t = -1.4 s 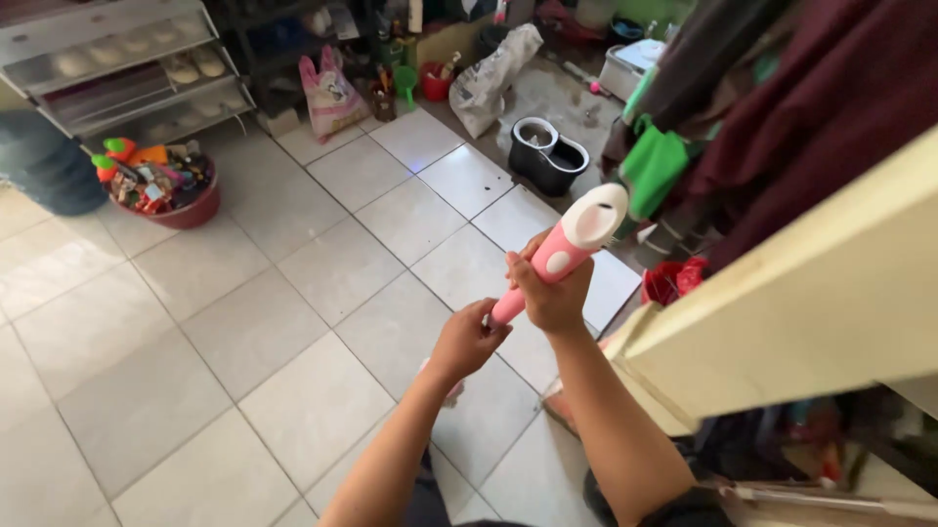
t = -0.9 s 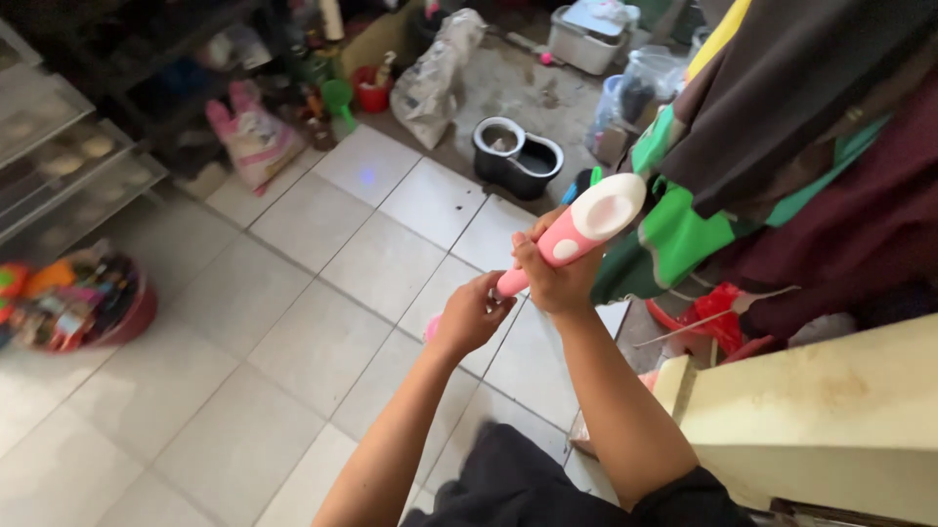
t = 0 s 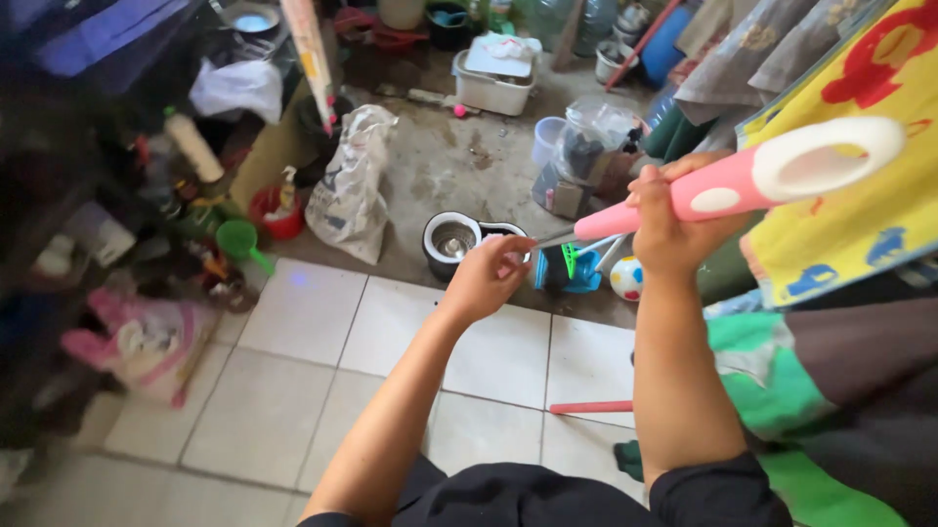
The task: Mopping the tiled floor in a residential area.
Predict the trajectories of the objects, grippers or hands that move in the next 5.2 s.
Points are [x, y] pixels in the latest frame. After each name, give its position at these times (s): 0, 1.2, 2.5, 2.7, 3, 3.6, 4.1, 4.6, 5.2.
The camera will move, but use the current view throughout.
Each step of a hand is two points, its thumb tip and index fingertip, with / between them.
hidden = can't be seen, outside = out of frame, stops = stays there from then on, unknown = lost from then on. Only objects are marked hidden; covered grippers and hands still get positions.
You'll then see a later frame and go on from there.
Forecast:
pink spin mop: [579, 231] [482, 126] [437, 179] [439, 167] [466, 82] [450, 165] [443, 211] [440, 181] [481, 65]
left hand: [529, 270]/[534, 248] [504, 96]/[490, 89] [455, 178]/[449, 172] [460, 160]/[454, 154] [486, 53]/[476, 50] [478, 135]/[472, 130] [466, 184]/[458, 180] [422, 166]/[425, 140] [416, 131]/[417, 127]
right hand: [652, 171]/[689, 171] [507, 141]/[487, 131] [465, 172]/[471, 168] [455, 163]/[462, 159] [476, 104]/[464, 106] [452, 185]/[439, 184] [457, 238]/[448, 235] [457, 189]/[463, 194] [554, 39]/[574, 33]

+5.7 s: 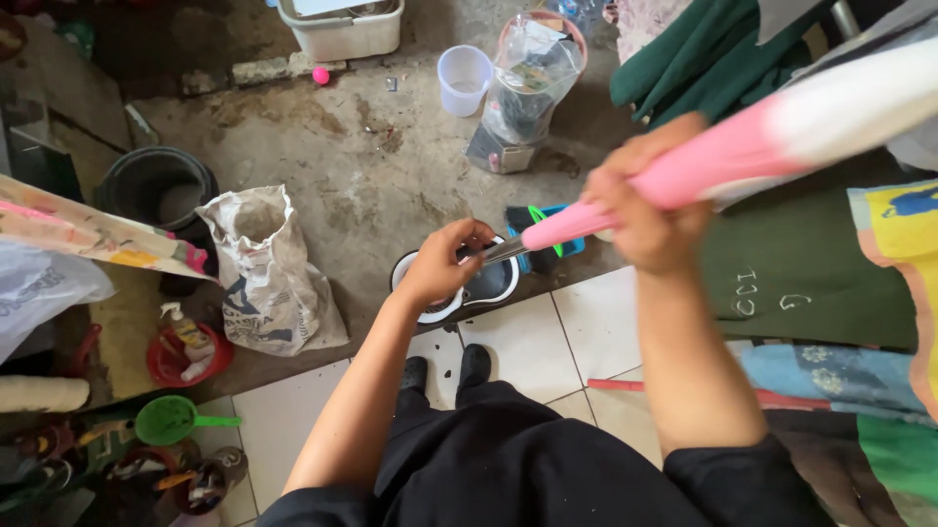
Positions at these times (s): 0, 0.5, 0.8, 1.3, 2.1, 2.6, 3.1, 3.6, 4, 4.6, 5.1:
pink spin mop: [525, 242] [454, 264] [427, 286] [427, 270] [471, 253] [463, 268] [459, 294] [444, 289] [464, 278] [469, 281] [674, 308]
left hand: [480, 255]/[487, 238] [469, 276]/[469, 264] [451, 289]/[447, 270] [423, 309]/[407, 272] [460, 302]/[442, 253] [465, 305]/[446, 255] [459, 315]/[445, 275] [449, 318]/[434, 272] [464, 318]/[447, 272] [454, 306]/[445, 262] [604, 302]/[617, 283]
right hand: [603, 175]/[643, 159] [419, 262]/[440, 254] [392, 284]/[408, 276] [402, 258]/[416, 259] [459, 209]/[477, 207] [458, 242]/[471, 244] [451, 295]/[454, 293] [429, 280]/[440, 279] [462, 241]/[480, 239] [483, 264]/[499, 267] [878, 347]/[921, 352]

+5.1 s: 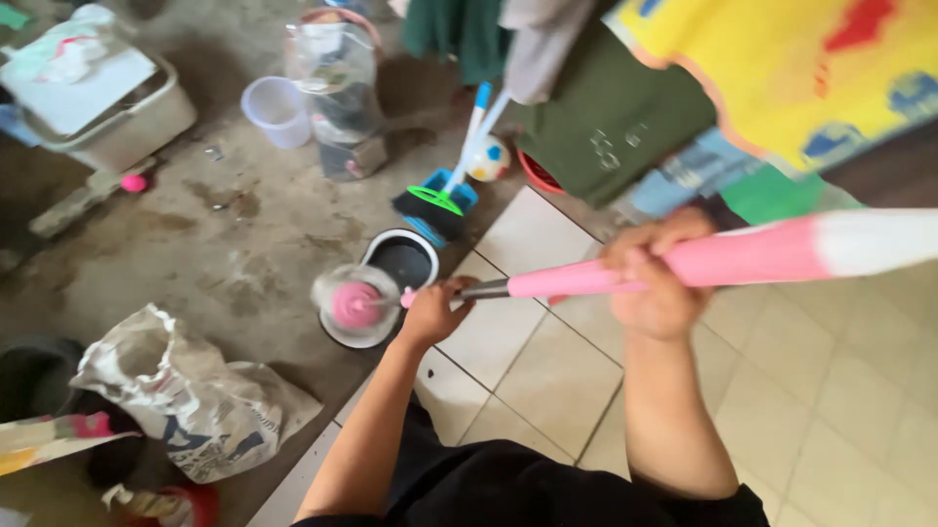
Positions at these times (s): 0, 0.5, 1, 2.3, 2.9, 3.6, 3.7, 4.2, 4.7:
pink spin mop: [513, 287] [784, 412] outside outside hidden outside outside hidden hidden
left hand: [474, 303]/[476, 281] [694, 376]/[713, 362] outside unknown
right hand: [639, 253]/[666, 241] outside outside outside outside outside outside outside outside

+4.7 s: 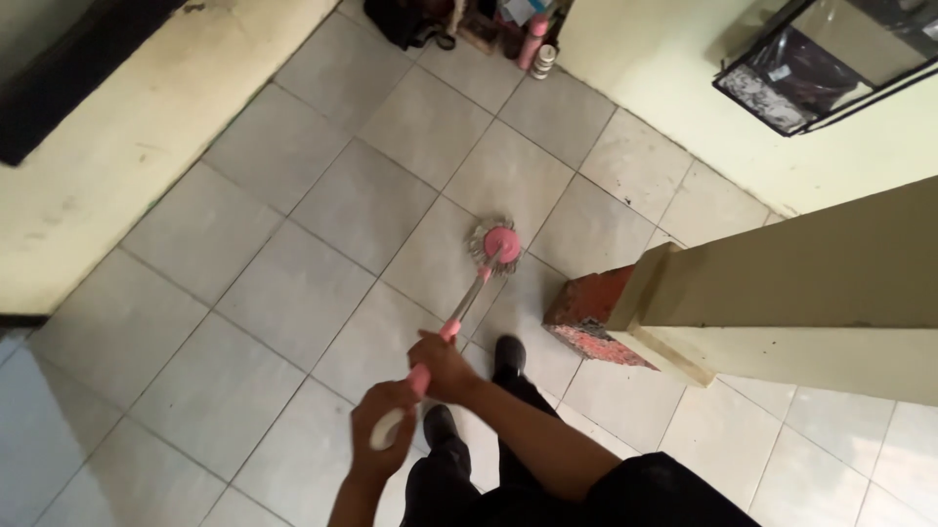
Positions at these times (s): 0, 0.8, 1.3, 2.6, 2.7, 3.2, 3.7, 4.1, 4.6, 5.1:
pink spin mop: [448, 332] [575, 120] [483, 219] [432, 292] [408, 325] outside outside outside outside outside
left hand: [410, 406]/[409, 400] [559, 147]/[556, 138] [453, 262]/[450, 252] [431, 366]/[423, 367] [400, 416]/[392, 418] outside outside outside outside outside
right hand: [413, 383]/[414, 370] [556, 175]/[552, 155] [480, 259]/[478, 242] [442, 307]/[441, 301] [419, 339]/[418, 333] outside outside outside outside outside

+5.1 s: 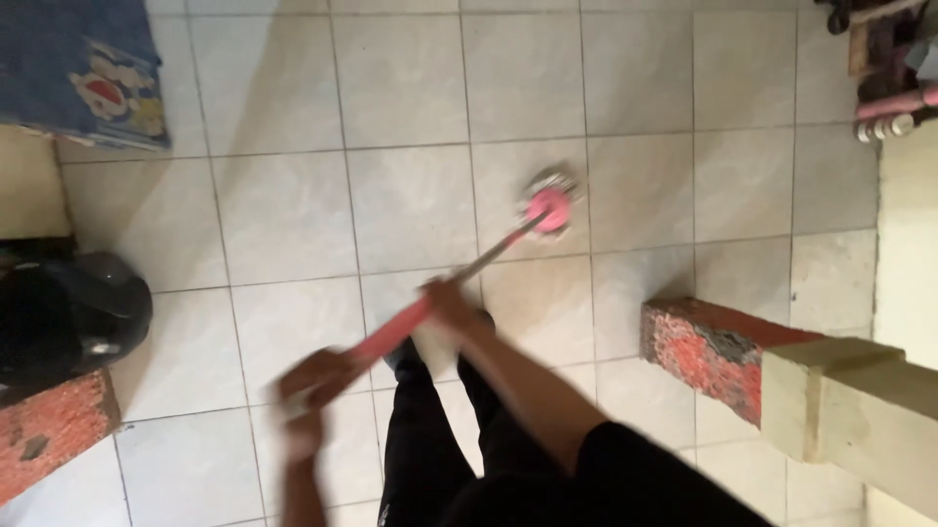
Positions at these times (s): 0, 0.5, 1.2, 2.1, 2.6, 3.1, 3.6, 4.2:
pink spin mop: [440, 293] [375, 327] [565, 306] [193, 384] [280, 351] [216, 342] [264, 296] [326, 251]
left hand: [299, 395]/[333, 372] [176, 440]/[209, 432] [519, 368]/[516, 370] outside [49, 488]/[126, 472] outside [43, 411]/[94, 406] [169, 323]/[197, 320]
right hand: [424, 305]/[422, 289] [358, 349]/[350, 346] [537, 319]/[541, 314] [192, 411]/[192, 393] [293, 364]/[294, 340] [229, 364]/[226, 352] [278, 317]/[274, 305] [337, 279]/[340, 268]

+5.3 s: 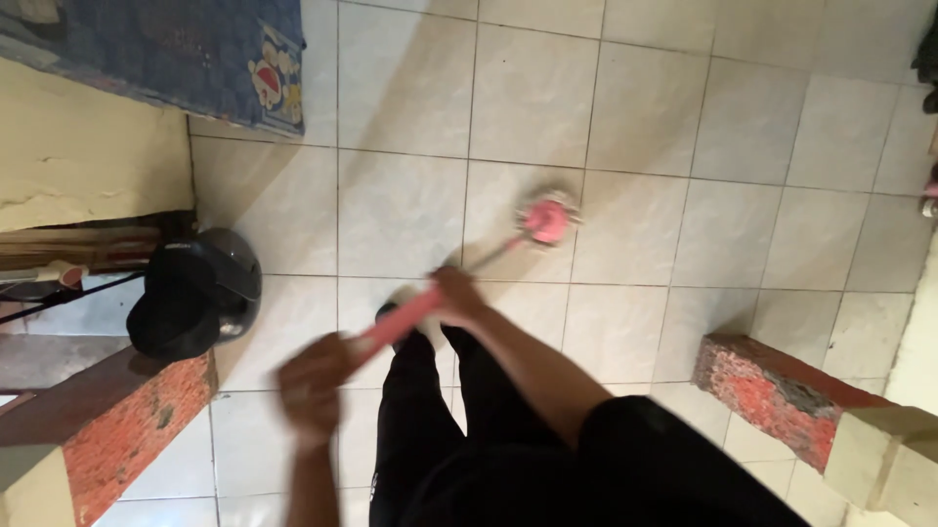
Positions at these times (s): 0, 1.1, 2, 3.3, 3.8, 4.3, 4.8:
pink spin mop: [447, 287] [446, 263] [318, 351] [301, 341] [514, 349] [339, 340] [47, 337]
left hand: [319, 369]/[341, 354] [345, 367]/[345, 387] [121, 485]/[152, 490] [31, 447]/[73, 443] [427, 387]/[434, 399] [108, 445]/[121, 433] outside
right hand: [422, 308]/[426, 278] [431, 277]/[439, 259] [330, 349]/[345, 336] [290, 356]/[291, 348] [498, 351]/[498, 346] [327, 343]/[333, 330] [101, 319]/[90, 294]

